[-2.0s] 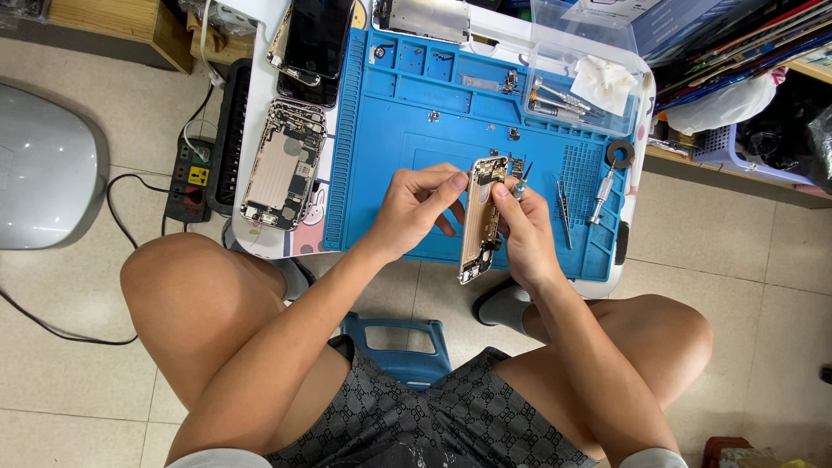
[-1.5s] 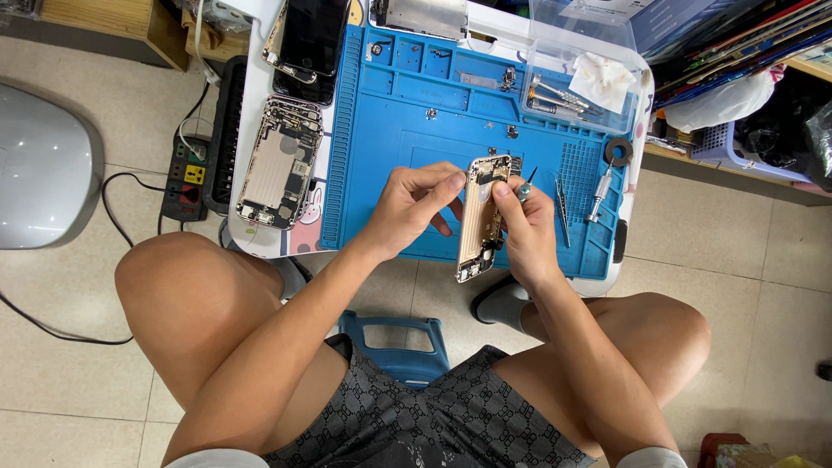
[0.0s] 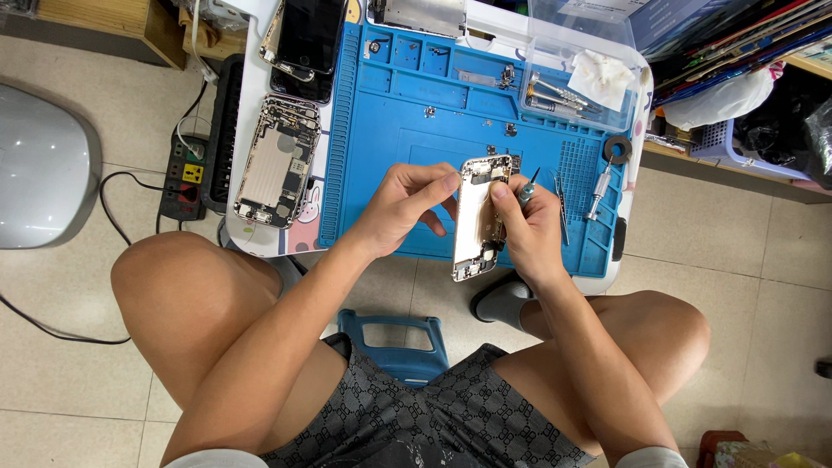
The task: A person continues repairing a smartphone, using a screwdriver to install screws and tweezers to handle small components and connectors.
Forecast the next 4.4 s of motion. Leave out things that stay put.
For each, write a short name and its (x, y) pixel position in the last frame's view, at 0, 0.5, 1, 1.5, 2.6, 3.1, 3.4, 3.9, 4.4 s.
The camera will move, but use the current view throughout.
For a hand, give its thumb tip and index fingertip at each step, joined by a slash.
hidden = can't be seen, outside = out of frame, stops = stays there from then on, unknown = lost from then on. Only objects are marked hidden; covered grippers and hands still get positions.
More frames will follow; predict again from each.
open gold phone housing: (480, 217) (479, 215) (482, 212) (478, 206) (454, 217) (453, 217) (454, 218) (453, 218) (440, 193)
blue precision screwdriver: (526, 192) (529, 192) (531, 191) (527, 191) (495, 204) (493, 205) (493, 205) (494, 202) (515, 190)
left hand: (459, 178)/(475, 185) (456, 174)/(472, 187) (458, 173)/(473, 174) (450, 169)/(463, 168) (459, 177)/(462, 171) (457, 180)/(462, 174) (453, 183)/(463, 175) (463, 178)/(465, 173) (429, 143)/(430, 146)
right hand: (495, 184)/(492, 210) (492, 181)/(491, 211) (501, 179)/(497, 206) (498, 177)/(496, 203) (471, 194)/(473, 216) (469, 196)/(473, 218) (469, 197)/(475, 221) (472, 195)/(478, 221) (492, 180)/(480, 189)

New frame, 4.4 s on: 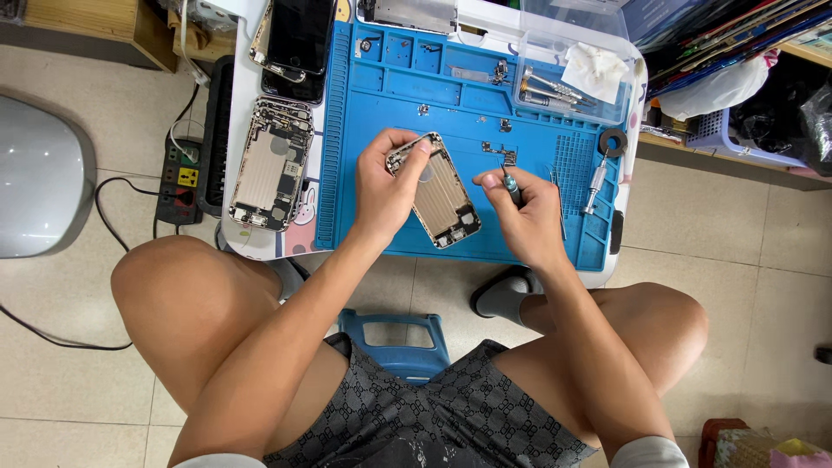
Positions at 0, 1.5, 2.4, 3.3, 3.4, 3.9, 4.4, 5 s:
open gold phone housing: (435, 191) (445, 169) (475, 194) (460, 199) (458, 200) (451, 199) (460, 204) (460, 204)
blue precision screwdriver: (511, 186) (511, 187) (619, 176) (613, 184) stops
phone logic board: (510, 160) (510, 160) (510, 160) (512, 177) (511, 176) (509, 176) (511, 179) (493, 232)
left hand: (423, 141)/(424, 144) (444, 182)/(421, 146) (454, 211)/(440, 159) (429, 187)/(425, 175) (428, 189)/(423, 177) (427, 191)/(424, 173) (433, 173)/(426, 155) (495, 210)/(511, 236)
right hand: (487, 177)/(475, 186) (480, 190)/(480, 193) (615, 182)/(622, 184) (514, 201)/(519, 154) (508, 200)/(513, 152) (505, 205)/(514, 152) (507, 208)/(512, 155) (505, 223)/(505, 216)

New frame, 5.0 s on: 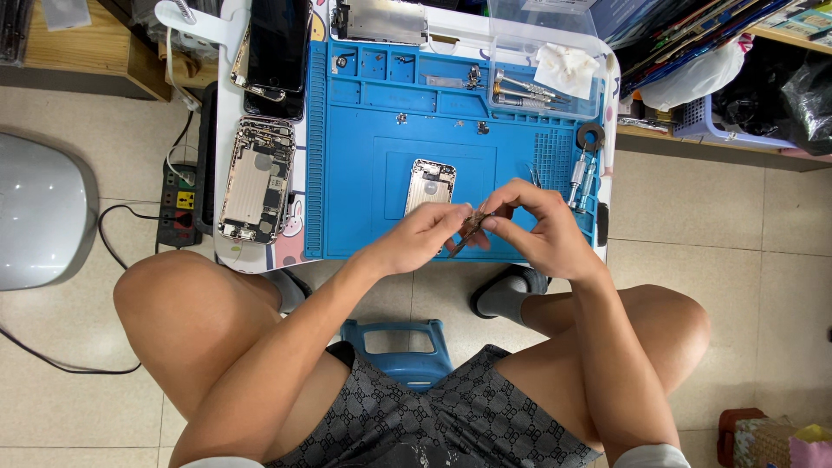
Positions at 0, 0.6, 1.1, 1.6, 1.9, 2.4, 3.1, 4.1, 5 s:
phone logic board: (468, 231) (436, 187) (441, 193) (434, 183) (446, 192) (447, 193) (447, 194) (444, 195) (439, 195)
left hand: (471, 210)/(490, 234) (440, 176)/(449, 169) (447, 189)/(452, 177) (437, 175)/(441, 165) (453, 195)/(460, 181) (456, 195)/(461, 183) (461, 206)/(465, 183) (456, 203)/(460, 187) (454, 200)/(459, 188)
right hand: (482, 222)/(481, 215) (471, 190)/(462, 181) (459, 185)/(456, 181) (453, 191)/(458, 189) (455, 189)/(462, 194) (464, 188)/(464, 192) (466, 188)/(466, 190) (466, 189)/(465, 191) (469, 193)/(468, 179)

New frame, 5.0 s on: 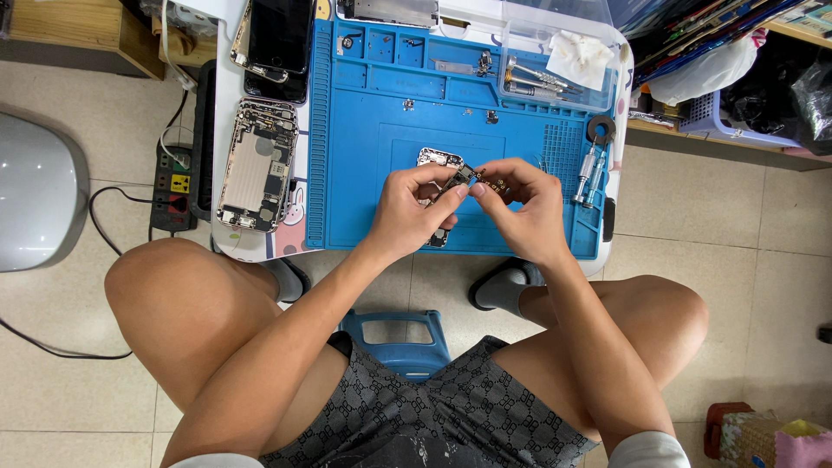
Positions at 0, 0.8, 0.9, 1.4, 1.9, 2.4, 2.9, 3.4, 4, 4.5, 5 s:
left hand: (462, 192)/(467, 179) (462, 193)/(463, 160) (462, 186)/(466, 159) (457, 185)/(466, 160) (456, 180)/(467, 154) (460, 184)/(467, 160) (463, 185)/(466, 164) (466, 190)/(471, 169) stops
right hand: (477, 185)/(477, 171) (478, 181)/(477, 182) (475, 183)/(474, 185) (469, 181)/(466, 186) (472, 180)/(467, 182) (469, 183)/(464, 186) (470, 185)/(465, 187) (474, 188)/(472, 192) stops

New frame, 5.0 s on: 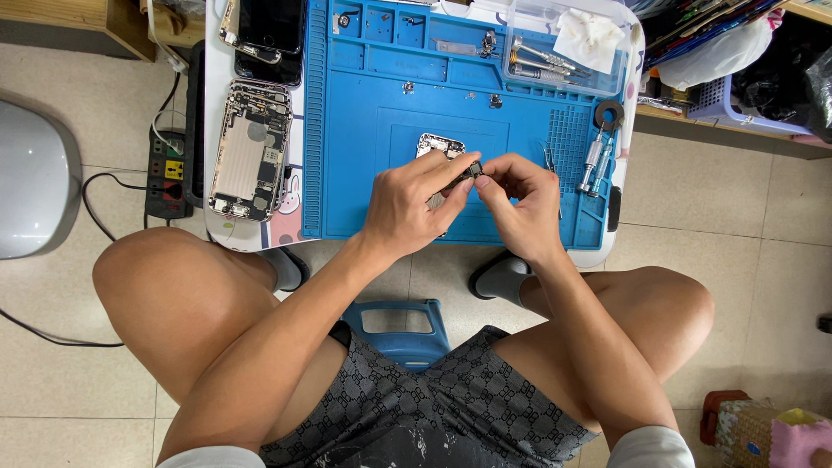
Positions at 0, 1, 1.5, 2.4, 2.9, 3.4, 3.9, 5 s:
phone logic board: (456, 183) (458, 186) (459, 186) (455, 185) (463, 177) (453, 185) (447, 178) (434, 159)
metal tweezers: (551, 166) (551, 166) (551, 166) (551, 166) (551, 166) (551, 166) (551, 166) (524, 176)
left hand: (468, 177)/(478, 158) (469, 179)/(483, 159) (469, 181)/(484, 163) (474, 184)/(480, 166) (466, 179)/(474, 160) (469, 185)/(472, 170) (465, 176)/(469, 175) (456, 160)/(463, 152)
right hand: (481, 175)/(479, 182) (480, 177)/(476, 181) (484, 178)/(480, 185) (482, 180)/(484, 188) (486, 173)/(484, 180) (483, 178)/(484, 185) (482, 171)/(475, 179) (506, 184)/(500, 173)

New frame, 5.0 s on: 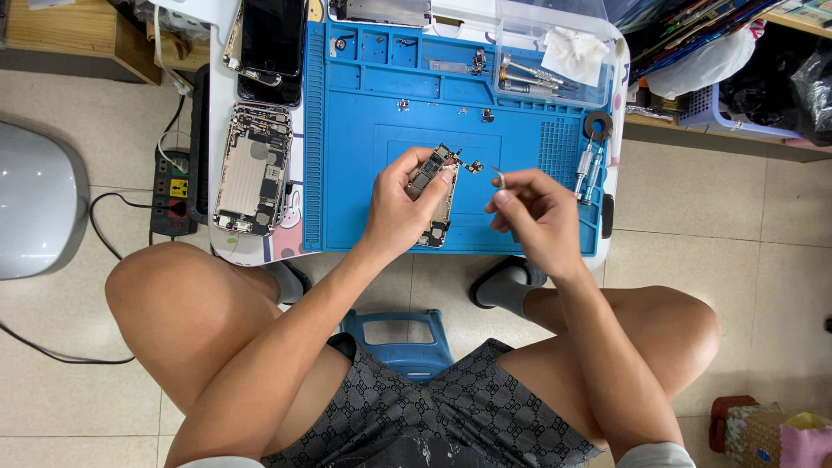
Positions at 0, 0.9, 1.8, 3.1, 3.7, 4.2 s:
metal tweezers: (504, 189) (472, 185) stops
left hand: (448, 173)/(455, 165) (452, 180)/(456, 161) (452, 180)/(465, 168) (452, 175)/(462, 184) stops
right hand: (498, 195)/(492, 185) (466, 188)/(462, 184) (470, 186)/(466, 180) (466, 188)/(461, 182) (467, 186)/(462, 184) (468, 186)/(462, 189)

